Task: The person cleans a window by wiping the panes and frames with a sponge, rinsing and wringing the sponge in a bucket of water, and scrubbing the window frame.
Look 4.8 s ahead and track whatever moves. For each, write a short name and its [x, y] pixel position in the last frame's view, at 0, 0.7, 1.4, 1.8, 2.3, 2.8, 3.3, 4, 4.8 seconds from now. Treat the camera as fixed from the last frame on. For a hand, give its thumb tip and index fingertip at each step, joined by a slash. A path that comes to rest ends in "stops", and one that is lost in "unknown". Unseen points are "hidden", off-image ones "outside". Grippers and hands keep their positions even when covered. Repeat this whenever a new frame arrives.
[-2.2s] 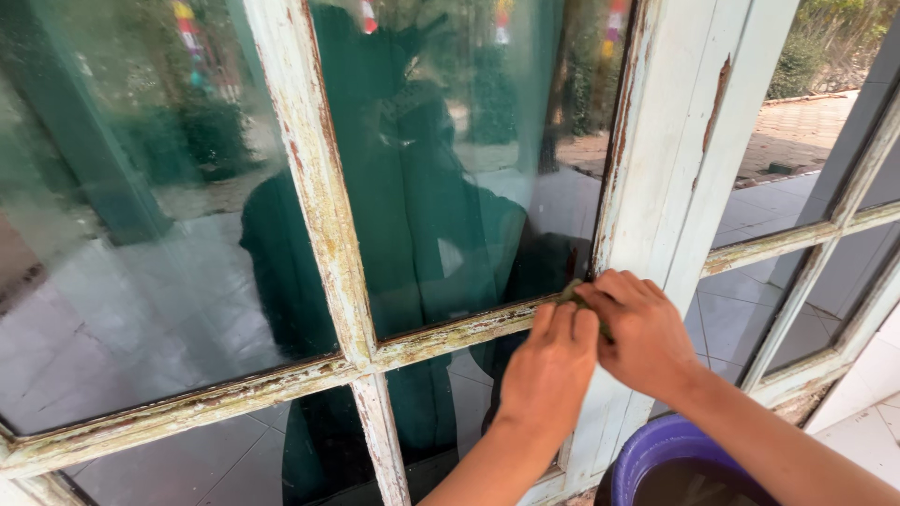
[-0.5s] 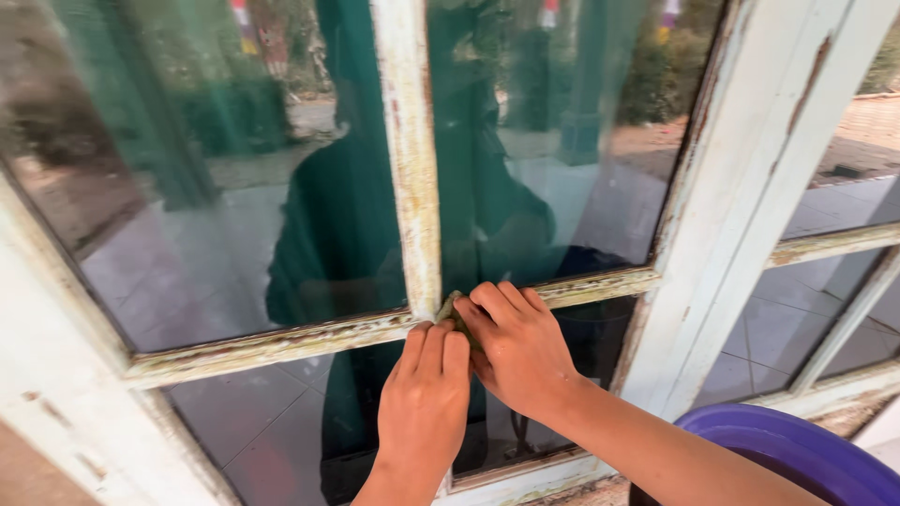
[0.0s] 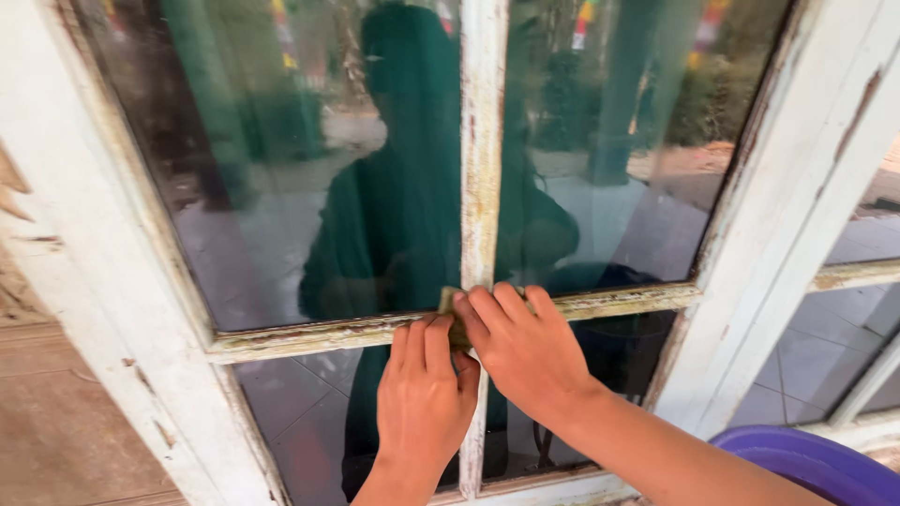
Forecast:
green sponge: [454, 315] [448, 316] [464, 328] [445, 313] [271, 332] [214, 345] [254, 342] [457, 335] [443, 334]
left hand: [460, 360]/[453, 329] [443, 355]/[436, 312] [462, 352]/[457, 312] [440, 343]/[436, 327] [275, 366]/[271, 339] [212, 375]/[203, 341] [267, 367]/[267, 339] [451, 382]/[430, 357] [443, 376]/[429, 334]
right hand: [482, 346]/[463, 300] [470, 363]/[463, 303] [484, 372]/[470, 320] [465, 349]/[460, 321] [306, 370]/[300, 345] [237, 367]/[227, 345] [295, 354]/[296, 341] [486, 372]/[460, 301] [473, 345]/[455, 319]

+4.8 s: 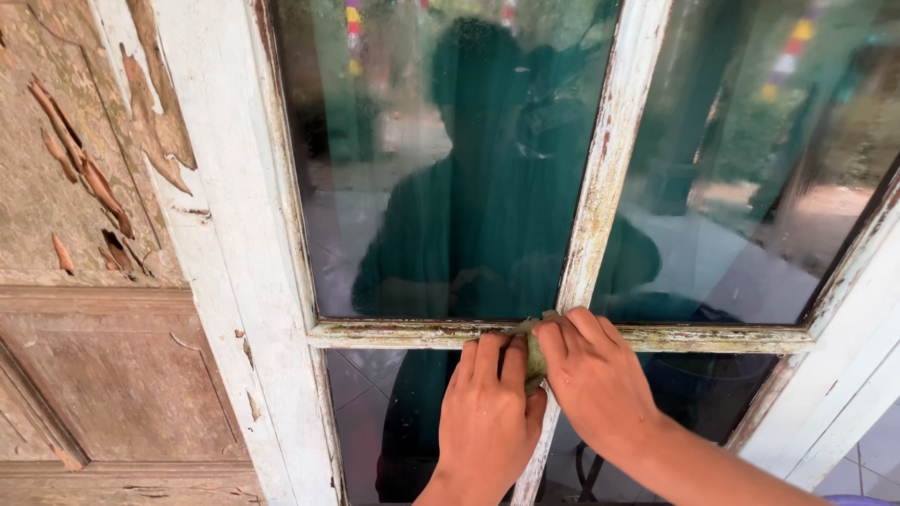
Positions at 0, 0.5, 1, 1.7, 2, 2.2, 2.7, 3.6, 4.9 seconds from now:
green sponge: [533, 351] [527, 334] [517, 343] [498, 343] [389, 345] [324, 347] [353, 352] [629, 450] [599, 331]
left hand: [531, 394]/[521, 350] [533, 388]/[521, 337] [519, 381]/[505, 330] [479, 376]/[478, 335] [381, 378]/[375, 343] [328, 388]/[312, 351] [343, 394]/[317, 344] [566, 401]/[598, 416] [585, 383]/[597, 341]
right hand: [561, 366]/[546, 338] [555, 362]/[540, 321] [542, 369]/[526, 330] [518, 381]/[503, 336] [414, 371]/[395, 339] [350, 370]/[330, 342] [378, 383]/[357, 307] [648, 475]/[645, 364] [618, 371]/[594, 337]

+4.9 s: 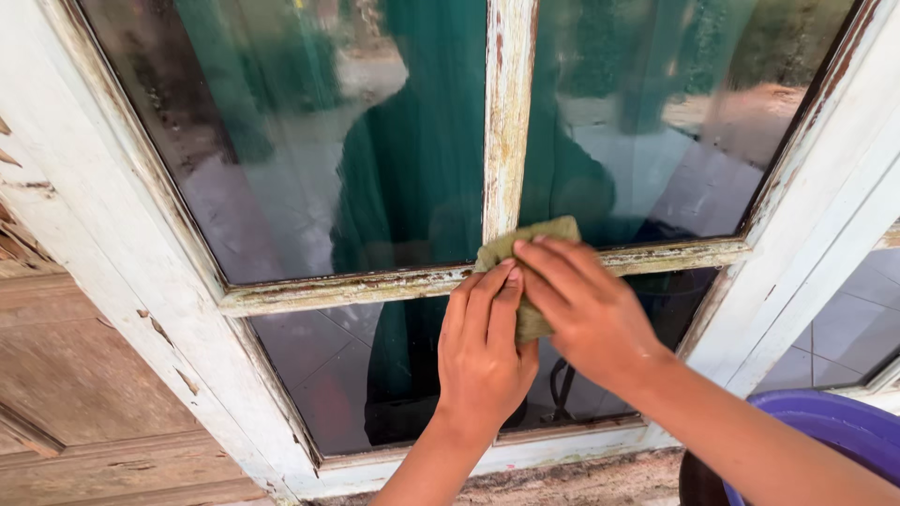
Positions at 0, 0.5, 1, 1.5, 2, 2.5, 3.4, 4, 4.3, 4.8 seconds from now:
green sponge: [527, 270] [539, 288] [819, 422] outside outside outside outside outside outside outside
left hand: [514, 326]/[519, 281] [530, 344]/[526, 307] [779, 452]/[772, 399] outside/[875, 476] outside/[835, 499] outside/[889, 501] outside/[866, 481] outside/[873, 502] outside/[827, 481] outside/[871, 486]
right hand: [552, 310]/[524, 277] [563, 326]/[535, 302] [799, 469]/[809, 357] outside/[893, 484] outside outside outside outside outside/[887, 499] outside

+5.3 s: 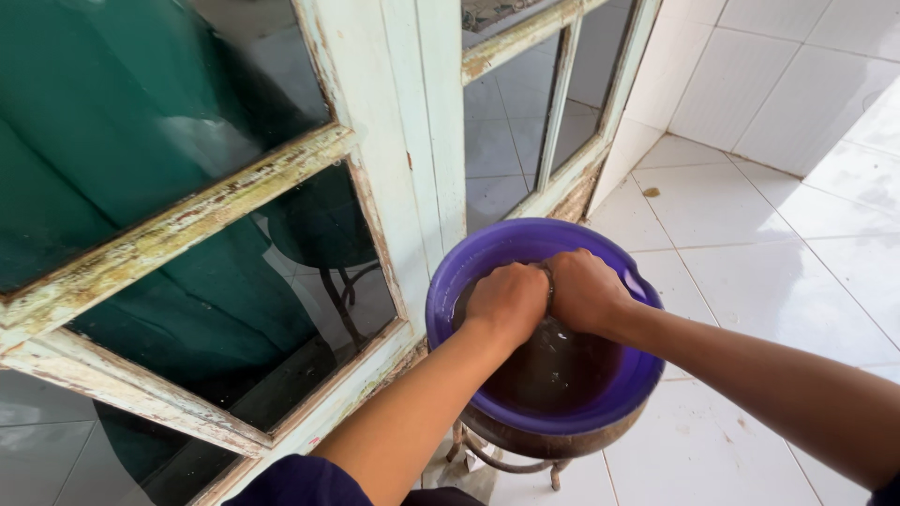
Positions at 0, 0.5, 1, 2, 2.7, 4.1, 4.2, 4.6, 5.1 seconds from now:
green sponge: [547, 285] [558, 291] [563, 276] [521, 202] outside outside outside outside [137, 249]
left hand: [528, 286]/[529, 289] [540, 298]/[538, 300] [558, 317]/[532, 256] [514, 215]/[505, 204] outside unknown
right hand: [545, 296]/[530, 279] [541, 316]/[548, 312] [558, 327]/[536, 254] [530, 239]/[543, 164] outside outside outside [98, 279]/[5, 269] [178, 270]/[122, 253]

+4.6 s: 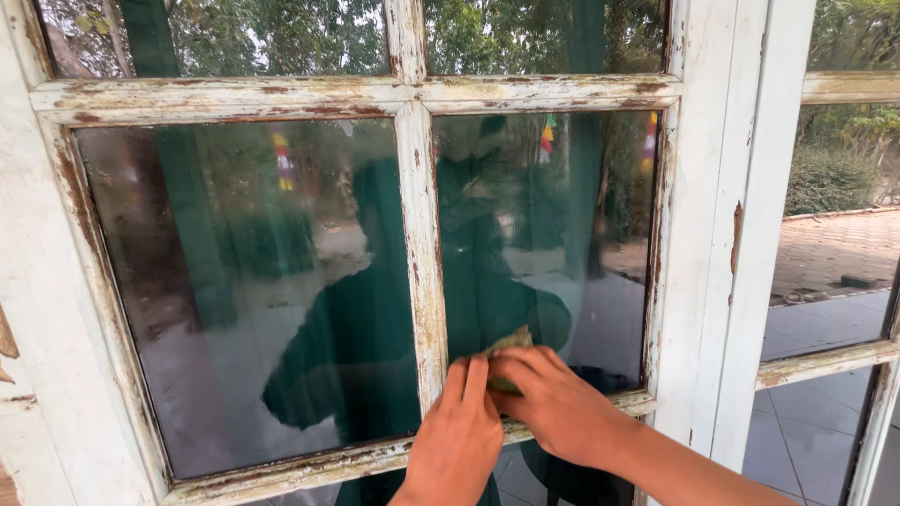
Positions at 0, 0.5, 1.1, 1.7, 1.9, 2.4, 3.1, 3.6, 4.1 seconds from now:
green sponge: [503, 360] [535, 407] [539, 204] [566, 399] [589, 356] [616, 223] [639, 393] [529, 406] [461, 436]
left hand: [483, 418]/[472, 389] [530, 438]/[516, 412] [533, 247]/[530, 204] [564, 421]/[553, 389] [566, 378]/[569, 350] [604, 251]/[604, 222] [621, 405]/[623, 374] [530, 428]/[524, 414] [463, 466]/[450, 441]
right hand: [521, 415]/[491, 396] [558, 427]/[539, 408] [563, 269]/[556, 227] [605, 426]/[573, 399] [626, 375]/[590, 356] [656, 257]/[622, 231] [649, 418]/[636, 386] [552, 436]/[545, 404] [490, 462]/[461, 417]

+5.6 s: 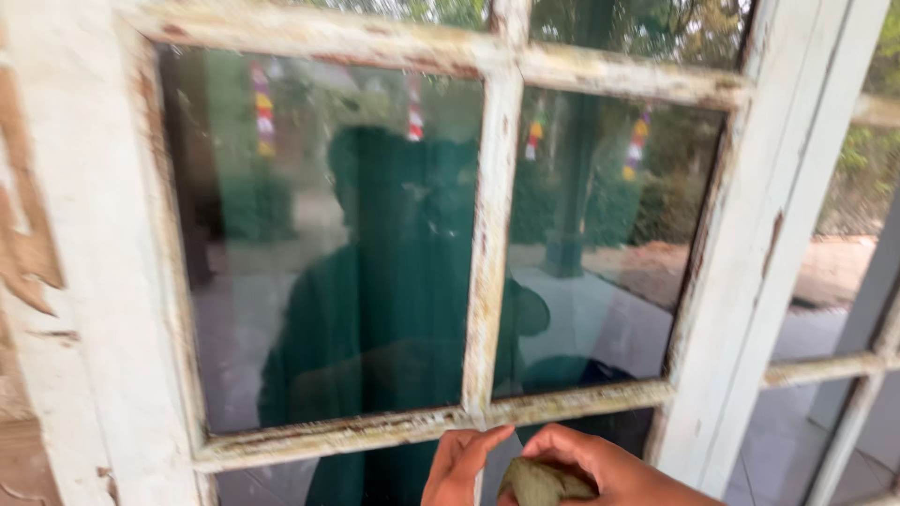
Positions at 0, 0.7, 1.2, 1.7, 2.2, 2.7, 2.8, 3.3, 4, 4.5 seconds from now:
green sponge: [543, 484] [469, 56] [393, 54] [130, 14] [201, 293] [231, 269] [227, 110] [322, 320] [416, 95] [434, 376]
left hand: [510, 484]/[513, 427] [418, 160]/[434, 54] [346, 120]/[347, 74] [122, 142]/[97, 74] [201, 394]/[193, 346] [237, 340]/[230, 313] [228, 197]/[216, 144] [308, 370]/[306, 322] [404, 168]/[400, 111] [413, 428]/[416, 388]
right hand: outside/[520, 465] [453, 138]/[451, 74] [383, 132]/[371, 56] [167, 117]/[103, 54] [222, 349]/[182, 330] [325, 308]/[275, 299] [308, 169]/[249, 124] [354, 345]/[335, 333] [444, 156]/[413, 123] [467, 417]/[443, 386]

